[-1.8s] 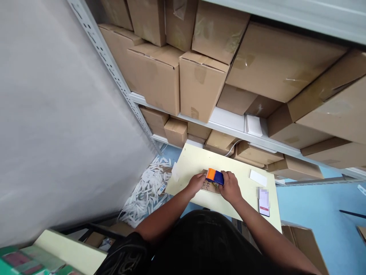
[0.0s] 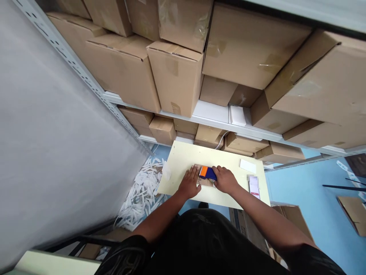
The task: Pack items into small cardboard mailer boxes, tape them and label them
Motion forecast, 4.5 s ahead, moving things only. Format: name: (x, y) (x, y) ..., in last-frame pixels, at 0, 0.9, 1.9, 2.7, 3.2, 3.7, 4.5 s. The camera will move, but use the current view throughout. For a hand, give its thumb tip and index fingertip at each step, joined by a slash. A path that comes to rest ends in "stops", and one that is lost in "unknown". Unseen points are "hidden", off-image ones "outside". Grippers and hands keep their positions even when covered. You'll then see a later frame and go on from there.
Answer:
small cardboard mailer box: (204, 177) (207, 175) (207, 175) (210, 172) (210, 167) stops
blue and orange tape dispenser: (208, 173) (245, 182) (233, 188) (238, 186) (234, 186) (233, 184) (237, 188)
left hand: (198, 185)/(199, 168) (200, 184)/(199, 168) (197, 184)/(190, 167) (198, 169)/(196, 167) (194, 174)/(193, 172) (227, 170)/(223, 178) (229, 172)/(229, 172)
right hand: (215, 180)/(212, 168) (249, 189)/(244, 175) (235, 188)/(236, 187) (223, 170)/(222, 173) (234, 186)/(238, 183) (235, 188)/(236, 182) (238, 195)/(240, 185)

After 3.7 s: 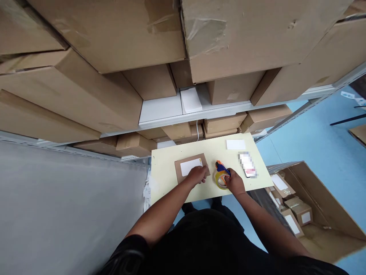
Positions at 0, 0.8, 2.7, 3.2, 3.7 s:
small cardboard mailer box: (191, 167) (191, 167) (189, 173) (189, 164) (183, 165)
blue and orange tape dispenser: (221, 175) (225, 178) (206, 174) (206, 171) (207, 168)
left hand: (207, 165)/(207, 175) (214, 164)/(214, 164) (188, 192)/(185, 172) (198, 180)/(188, 163) (190, 179)/(188, 164)
right hand: (227, 176)/(227, 170) (230, 183)/(230, 172) (209, 177)/(208, 170) unknown

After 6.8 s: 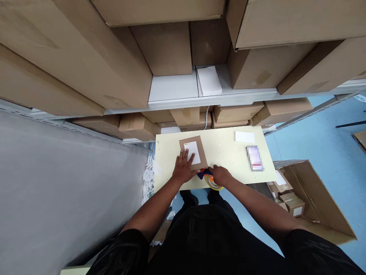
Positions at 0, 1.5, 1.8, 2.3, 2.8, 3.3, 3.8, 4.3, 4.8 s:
small cardboard mailer box: (193, 153) (191, 157) (191, 157) (193, 155) (198, 159) (196, 159) (195, 160) (194, 157) (194, 157)
blue and orange tape dispenser: (210, 178) (180, 87) (179, 84) stops
left hand: (199, 171)/(193, 153) (174, 194)/(174, 183) (175, 183)/(175, 174) (186, 149)/(183, 140) (182, 151)/(184, 156) (182, 164)/(180, 159) (183, 167)/(180, 162) (172, 173)/(174, 171) (230, 151)/(230, 151)
right hand: (213, 178)/(207, 169) (185, 87)/(186, 81) (193, 99)/(195, 97) (203, 168)/(202, 169) unknown

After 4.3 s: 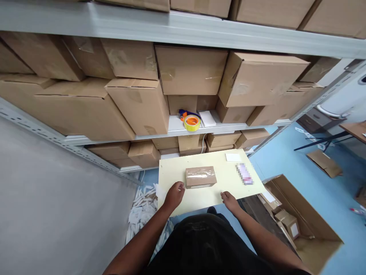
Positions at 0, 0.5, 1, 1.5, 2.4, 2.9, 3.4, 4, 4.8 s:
white adhesive label: (233, 157) (233, 157) (233, 157) (233, 157) (242, 157) (256, 158) (235, 150) (214, 157) (217, 160)
left hand: (184, 187)/(185, 185) (227, 165)/(227, 166) (232, 158)/(233, 159) (230, 157)/(231, 159) (239, 155)/(239, 152) (241, 155)/(241, 154) (234, 146)/(231, 152) (203, 161)/(203, 165) (211, 163)/(210, 167)
right hand: (221, 193)/(222, 198) (226, 184)/(226, 186) (241, 174)/(239, 175) (240, 173)/(239, 175) (250, 151)/(250, 155) (263, 154)/(264, 158) (243, 146)/(240, 149) (210, 161)/(210, 164) (214, 162)/(213, 165)

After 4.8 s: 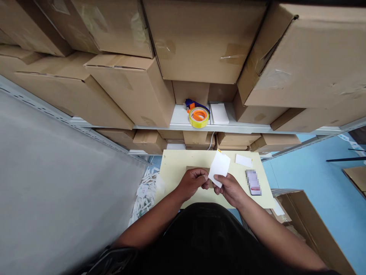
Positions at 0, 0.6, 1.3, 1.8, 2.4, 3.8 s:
small cardboard mailer box: (201, 175) (201, 175) (201, 175) (201, 175) (201, 175) (266, 181)
white adhesive label: (220, 168) (208, 179) (204, 173) (198, 173) (203, 175) (263, 178)
label backing paper: hidden (197, 173) (133, 198) hidden hidden hidden
left hand: (209, 176)/(207, 180) (201, 182)/(201, 184) (132, 204)/(134, 203) (170, 178)/(175, 183) (193, 176)/(191, 180) (251, 176)/(248, 166)
right hand: (214, 175)/(213, 175) (211, 176)/(210, 181) (206, 172)/(207, 175) (209, 181)/(210, 178) (212, 180)/(210, 181) (292, 197)/(281, 192)

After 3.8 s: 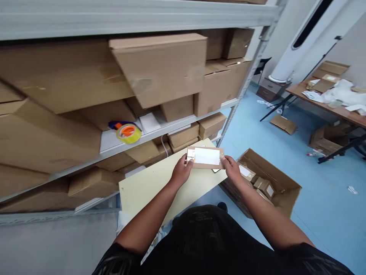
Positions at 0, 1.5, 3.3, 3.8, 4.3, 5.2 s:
small cardboard mailer box: (205, 157) (266, 172) hidden hidden hidden hidden
left hand: (192, 160)/(190, 153) (227, 159)/(225, 160) outside outside outside unknown
right hand: (224, 158)/(221, 159) (256, 155)/(253, 158) unknown

